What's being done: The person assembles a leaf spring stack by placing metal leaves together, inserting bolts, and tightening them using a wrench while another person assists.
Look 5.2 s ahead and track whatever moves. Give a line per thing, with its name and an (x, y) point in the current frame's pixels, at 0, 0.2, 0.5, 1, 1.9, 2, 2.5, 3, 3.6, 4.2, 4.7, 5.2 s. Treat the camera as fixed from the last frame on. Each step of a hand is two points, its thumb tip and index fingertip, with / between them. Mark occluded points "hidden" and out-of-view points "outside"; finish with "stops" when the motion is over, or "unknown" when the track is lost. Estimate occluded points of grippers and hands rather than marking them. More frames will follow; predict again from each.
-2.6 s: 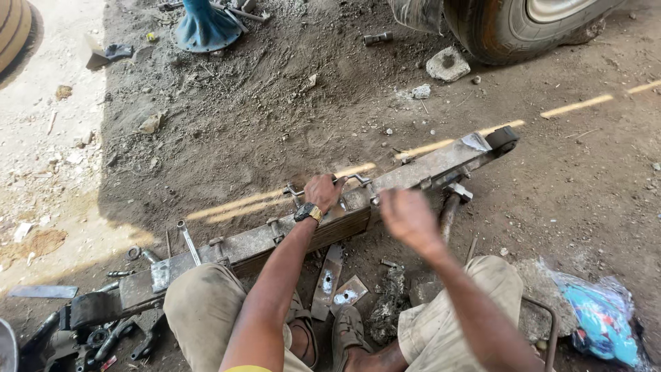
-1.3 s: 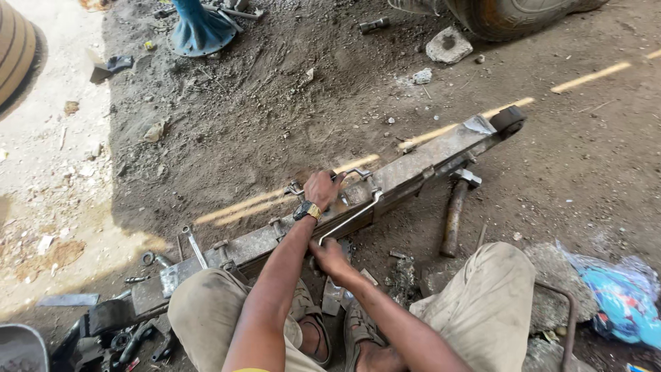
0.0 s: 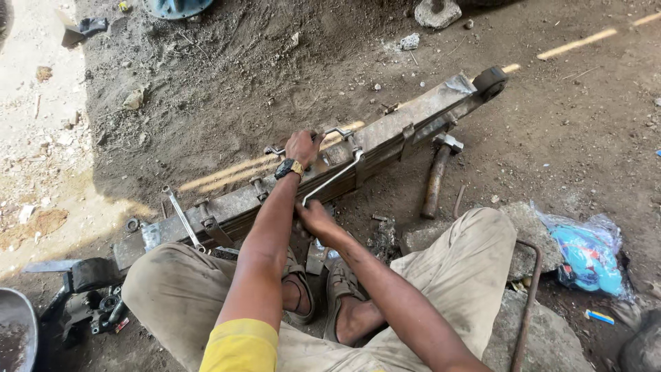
offset ring wrench: (333, 179) (338, 184) (383, 163) (367, 167) (334, 175) (336, 176) (386, 159) (367, 149) (386, 163) (334, 199) (325, 220) (324, 217)
right hand: (297, 203)/(304, 216) (306, 216)/(314, 228) (394, 173)/(395, 179) (395, 130)/(398, 143) (297, 195)/(298, 195) (296, 197)/(297, 199) (399, 176)/(406, 175) (360, 147)/(360, 144) (400, 172)/(408, 175) (306, 211)/(308, 215) (337, 222)/(345, 234) (338, 204)/(341, 216)

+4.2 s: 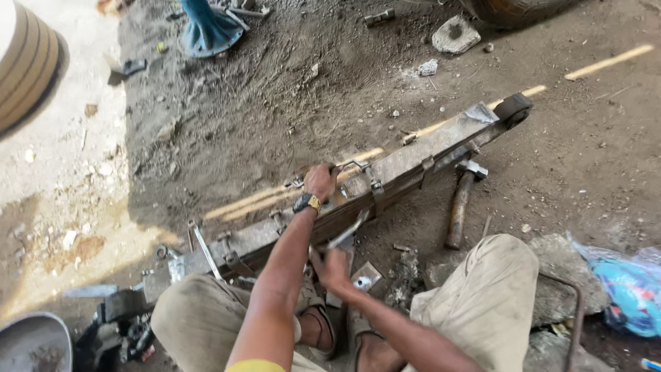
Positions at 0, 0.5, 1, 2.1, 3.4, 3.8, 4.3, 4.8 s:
offset ring wrench: (346, 234) (339, 251) (338, 247) (368, 188) (379, 181) (353, 229) (411, 186) (339, 213)
right hand: (318, 247)/(320, 250) (351, 253)/(360, 266) (352, 234)/(356, 246) (375, 186)/(369, 183) (367, 182)/(370, 189) (350, 224)/(345, 225) (428, 178)/(417, 179) (342, 215)/(334, 206)

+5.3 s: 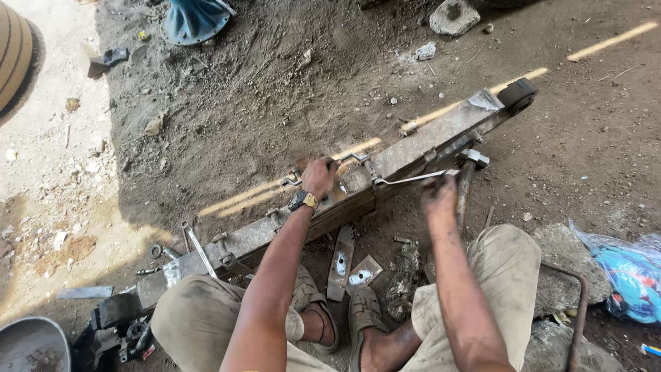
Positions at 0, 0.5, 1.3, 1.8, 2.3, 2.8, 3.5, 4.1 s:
offset ring wrench: (325, 167) (325, 164) (326, 167) (324, 164) (326, 165) (328, 166) (331, 169) (340, 165)
offset ring wrench: (415, 179) (350, 206) (380, 198) (387, 189) (431, 172) (419, 222) (414, 244) (412, 239)
right hand: (444, 172)/(438, 171) (331, 229)/(317, 219) (380, 195)/(384, 193) (401, 191)/(395, 188) (427, 170)/(428, 169) (419, 215)/(414, 217) (413, 234)/(420, 238) (406, 232)/(417, 226)

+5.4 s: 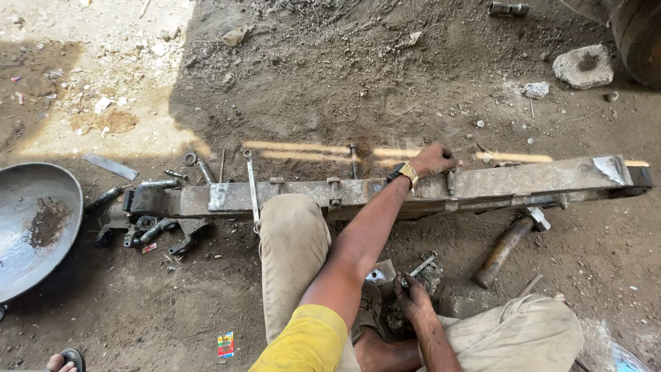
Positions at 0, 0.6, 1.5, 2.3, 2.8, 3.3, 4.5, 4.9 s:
offset ring wrench: (434, 161) (429, 152) (439, 120) (365, 183) (368, 173) (386, 197) (415, 218) (417, 219)
offset ring wrench: (417, 270) (419, 267) (422, 265) (425, 275) (424, 273) (422, 282) (427, 276) (427, 276)
long steel bolt: (451, 178) (452, 163) (484, 121) (434, 191) (424, 187) (461, 211) (481, 241) (491, 249)
left hand: (463, 163)/(452, 168) (456, 143)/(441, 154) (476, 104)/(467, 110) (401, 141)/(398, 145) (406, 144)/(399, 149) (436, 179)/(434, 174) (457, 224)/(460, 219) (464, 223)/(464, 217)
right hand: (406, 267)/(403, 265) (405, 278)/(402, 276) (397, 270)/(393, 276) (402, 280)/(398, 280) (403, 281)/(398, 283) (421, 262)/(419, 247) (479, 243)/(477, 238) (479, 250)/(485, 238)

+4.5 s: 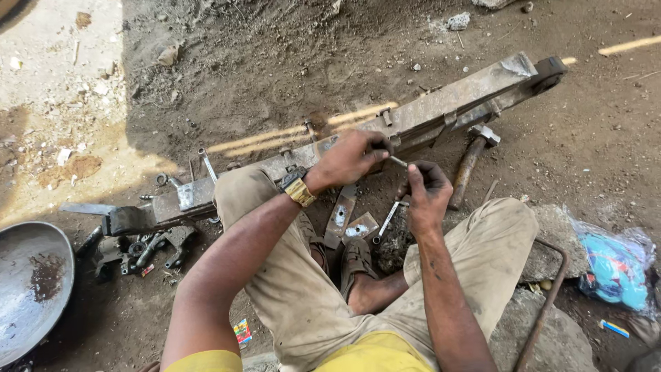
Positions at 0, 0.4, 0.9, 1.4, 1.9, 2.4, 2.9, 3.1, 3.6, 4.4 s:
offset ring wrench: (353, 165) (353, 164) (335, 148) (317, 139) (330, 138) (335, 156) (326, 146) (327, 150) (329, 151) (333, 159)
long steel bolt: (396, 160) (404, 164) (376, 131) (362, 112) (373, 124) (384, 147) (372, 137) (373, 142) (374, 149) (376, 157)
small hex nut: (412, 167) (420, 171) (418, 139) (388, 118) (394, 134) (393, 143) (393, 151) (389, 154) (390, 160) (389, 169)
left hand: (388, 158)/(392, 154) (391, 155)/(392, 151) (358, 123)/(364, 124) (342, 104)/(344, 102) (359, 110)/(361, 109) (375, 135)/(377, 135) (358, 124)/(360, 124) (361, 130)/(362, 128) (365, 138)/(365, 138) (370, 142)/(370, 141)
right hand: (411, 169)/(411, 166) (413, 175)/(417, 164) (415, 141)/(416, 133) (377, 123)/(389, 118) (389, 137)/(397, 127) (396, 144)/(397, 137) (391, 159)/(393, 145) (386, 161)/(391, 147) (394, 159)/(385, 164) (396, 157)/(384, 177)

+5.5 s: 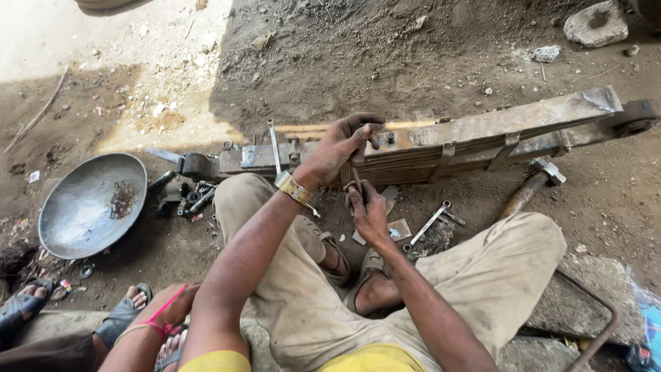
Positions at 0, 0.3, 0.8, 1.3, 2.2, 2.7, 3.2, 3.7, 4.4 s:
offset ring wrench: (341, 165) (349, 148) (302, 123) (302, 118) (306, 134) stops
long steel bolt: (356, 176) (347, 153) (337, 130) (343, 134) (343, 142) (347, 142) (343, 146) stops
short heavy hammer: (527, 192) (527, 192) (527, 192) (527, 192) (527, 192) (527, 192) (527, 192) (527, 192) (511, 187)
left hand: (369, 134)/(380, 129) (365, 127)/(368, 118) (333, 125)/(335, 126) (337, 127)/(338, 130) (338, 134)/(344, 135) (335, 133)/(342, 132) (323, 130)/(319, 135) (330, 130)/(314, 136) (323, 132)/(309, 138)
right hand: (350, 186)/(350, 183) (339, 176)/(346, 165) (407, 234)/(412, 232) (397, 230)/(403, 227) (395, 232)/(401, 230) (397, 232)/(400, 231) (400, 228)/(404, 227) (449, 205)/(458, 211) (471, 204)/(497, 216)

